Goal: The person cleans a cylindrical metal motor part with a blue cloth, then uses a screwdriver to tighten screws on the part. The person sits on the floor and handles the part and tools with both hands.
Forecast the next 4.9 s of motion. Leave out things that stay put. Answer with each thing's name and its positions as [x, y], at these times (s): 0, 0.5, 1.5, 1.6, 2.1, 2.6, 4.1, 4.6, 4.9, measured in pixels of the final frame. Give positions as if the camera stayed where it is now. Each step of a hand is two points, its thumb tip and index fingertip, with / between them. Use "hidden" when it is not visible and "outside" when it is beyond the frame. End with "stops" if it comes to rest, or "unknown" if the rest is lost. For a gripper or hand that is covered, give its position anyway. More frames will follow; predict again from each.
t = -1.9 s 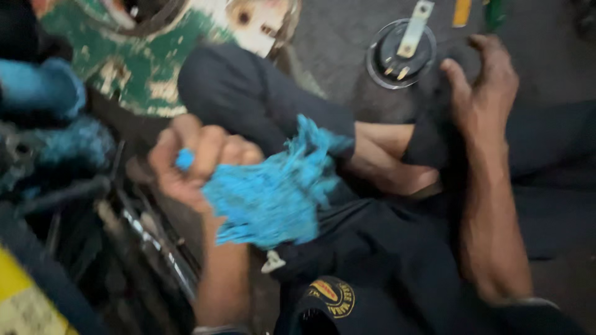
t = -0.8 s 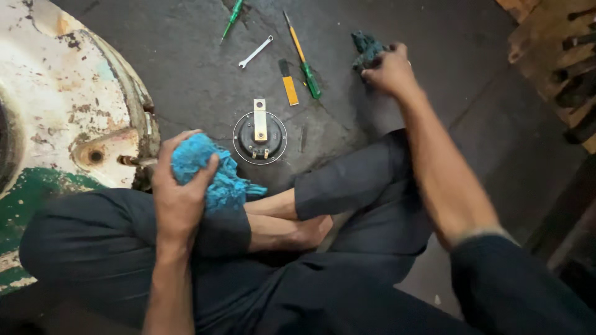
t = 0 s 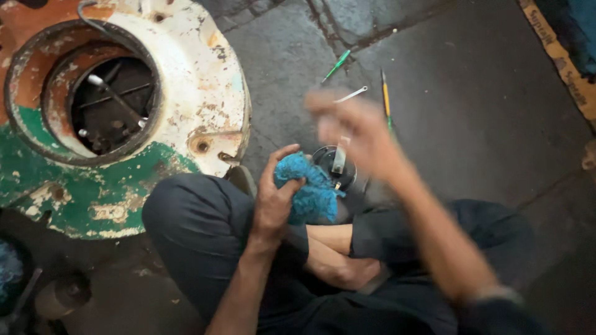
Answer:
blue cotton waste cloth: [307, 189] [353, 189] [354, 221] [363, 219] [394, 205] outside [489, 242] [346, 188] [386, 165]
left hand: [303, 178]/[299, 149] [314, 174]/[316, 181] [355, 208]/[347, 204] [365, 218]/[351, 217] [379, 252]/[374, 254] [339, 301]/[332, 284] [122, 271]/[96, 249] [299, 169]/[305, 174] [371, 257]/[373, 234]
right hand: [323, 128]/[311, 99] [419, 187]/[415, 173] [364, 201]/[366, 178] [377, 182]/[376, 172] [433, 110]/[437, 128] [455, 109]/[459, 124] [366, 191]/[374, 191] [409, 203]/[406, 198] [402, 182]/[405, 171]

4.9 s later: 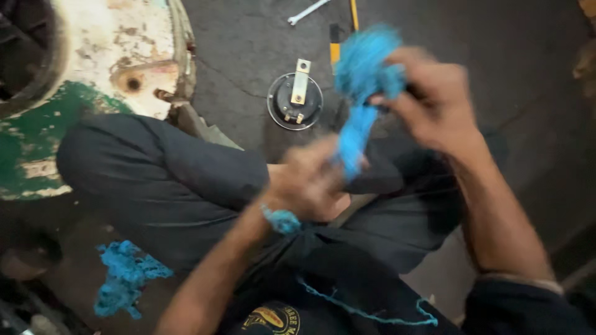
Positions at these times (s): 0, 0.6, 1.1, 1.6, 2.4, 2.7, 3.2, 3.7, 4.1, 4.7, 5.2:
blue cotton waste cloth: [367, 79] [370, 171] [331, 104] [389, 85] [368, 92] [297, 137] [293, 111] [278, 134] [289, 127] [303, 132] [305, 136]
round metal horn part with grille and bracket: [295, 100] [295, 100] [295, 100] [295, 100] [333, 113] [294, 134] [295, 141] [295, 143] [292, 148] [297, 150] [299, 151]
left hand: [349, 188]/[352, 162] [329, 135]/[331, 130] [338, 81]/[332, 78] [349, 118]/[360, 97] [322, 108]/[325, 76] [258, 117]/[291, 99] [270, 122]/[293, 101] [274, 127]/[288, 103] [273, 128]/[292, 108] [275, 130]/[295, 119] [280, 137]/[294, 123]
right hand: [386, 102]/[390, 88] [390, 185]/[376, 166] [386, 137]/[332, 119] [381, 91]/[385, 74] [379, 89]/[379, 69] [297, 182]/[290, 157] [308, 131]/[297, 112] [296, 157]/[280, 132] [308, 147]/[295, 119] [317, 146]/[294, 126] [312, 164]/[290, 138]

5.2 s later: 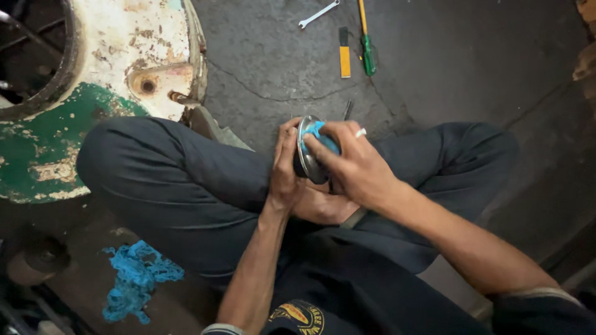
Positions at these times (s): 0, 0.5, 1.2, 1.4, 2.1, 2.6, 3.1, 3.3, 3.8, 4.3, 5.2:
blue cotton waste cloth: [319, 138] [304, 145] [323, 173] [334, 167] [349, 151] [349, 137] [353, 134] [363, 158] [401, 149] [370, 159] [385, 153]
round metal horn part with grille and bracket: [312, 153] [298, 135] [295, 136] [300, 133] [300, 138] [302, 143] [313, 143] [316, 134] [313, 107] [321, 105] [337, 101]
left hand: [294, 140]/[306, 125] [278, 130]/[294, 118] [258, 129]/[290, 115] [285, 141]/[286, 117] [263, 133]/[291, 116] [282, 139]/[293, 120] [284, 140]/[300, 120] [291, 137]/[292, 112] [272, 92]/[292, 85] [325, 111]/[310, 89] [351, 123]/[348, 118]
right hand: [327, 164]/[306, 140] [310, 175]/[294, 146] [316, 192]/[310, 166] [338, 180]/[323, 161] [350, 164]/[338, 142] [352, 159]/[335, 129] [357, 153]/[340, 126] [372, 163]/[357, 139] [413, 149]/[405, 115] [375, 166]/[409, 116] [393, 162]/[399, 128]

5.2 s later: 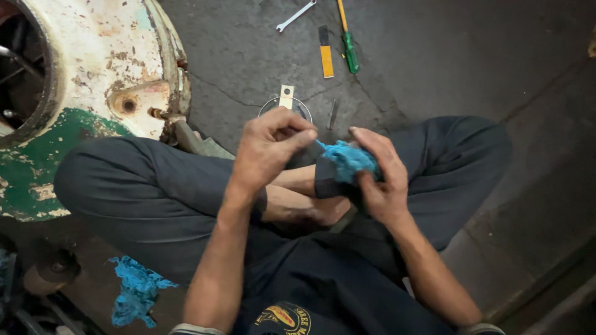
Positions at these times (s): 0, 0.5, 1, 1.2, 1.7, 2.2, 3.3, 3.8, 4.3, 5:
blue cotton waste cloth: [350, 160] [498, 114] [383, 117] [321, 151] [318, 160] [310, 154] [298, 140] [299, 140] stops
small blue thread scrap: hidden [203, 132] [237, 89] [257, 96] stops
left hand: [313, 134]/[310, 129] [187, 125]/[188, 133] [254, 105]/[227, 40] [339, 147]/[324, 87] [305, 172]/[312, 94] [298, 162]/[307, 91] [282, 143]/[289, 93] [285, 139]/[292, 99] [291, 136]/[294, 104] [294, 137]/[298, 105]
right hand: [362, 168]/[359, 135] [528, 111]/[522, 120] [399, 121]/[409, 82] [330, 160]/[350, 103] [374, 138]/[373, 118] [364, 148]/[337, 136] [336, 161]/[337, 135] [337, 166]/[329, 156] [318, 170]/[312, 158] [320, 176]/[320, 161]

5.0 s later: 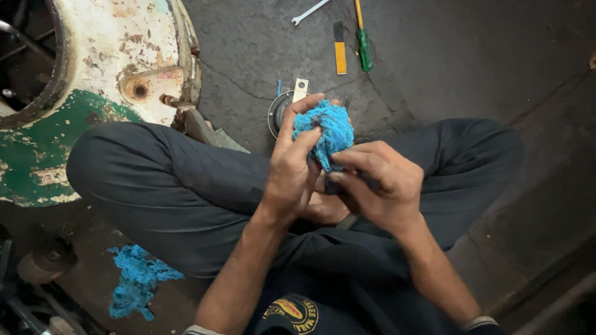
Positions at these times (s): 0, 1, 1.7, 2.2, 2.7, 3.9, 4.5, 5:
blue cotton waste cloth: [325, 130] [335, 148] [335, 161] [341, 163] [339, 180] [313, 203] [288, 202] [164, 241]
left hand: [316, 129]/[322, 98] [341, 132]/[332, 114] [351, 140]/[336, 135] [361, 181]/[345, 144] [333, 173]/[346, 155] [304, 198]/[320, 191] [288, 195]/[310, 189] [138, 237]/[155, 234]
right hand: [340, 171]/[342, 156] [377, 142]/[379, 142] [354, 165]/[356, 143] [411, 134]/[404, 134] [423, 130]/[414, 127] [467, 88]/[459, 88] [367, 154]/[364, 152] unknown

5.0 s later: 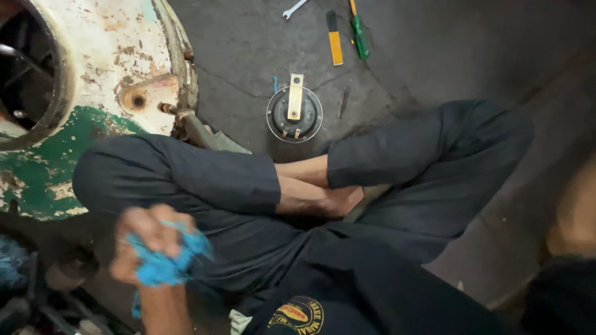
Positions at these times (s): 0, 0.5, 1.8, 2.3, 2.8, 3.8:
blue cotton waste cloth: [169, 257] [240, 178] [260, 160] [261, 178] [203, 211] [246, 191]
left hand: [144, 255]/[160, 251] [218, 156]/[226, 156] [237, 143]/[246, 139] [235, 158]/[245, 158] [171, 190]/[186, 189] [216, 165]/[231, 166]

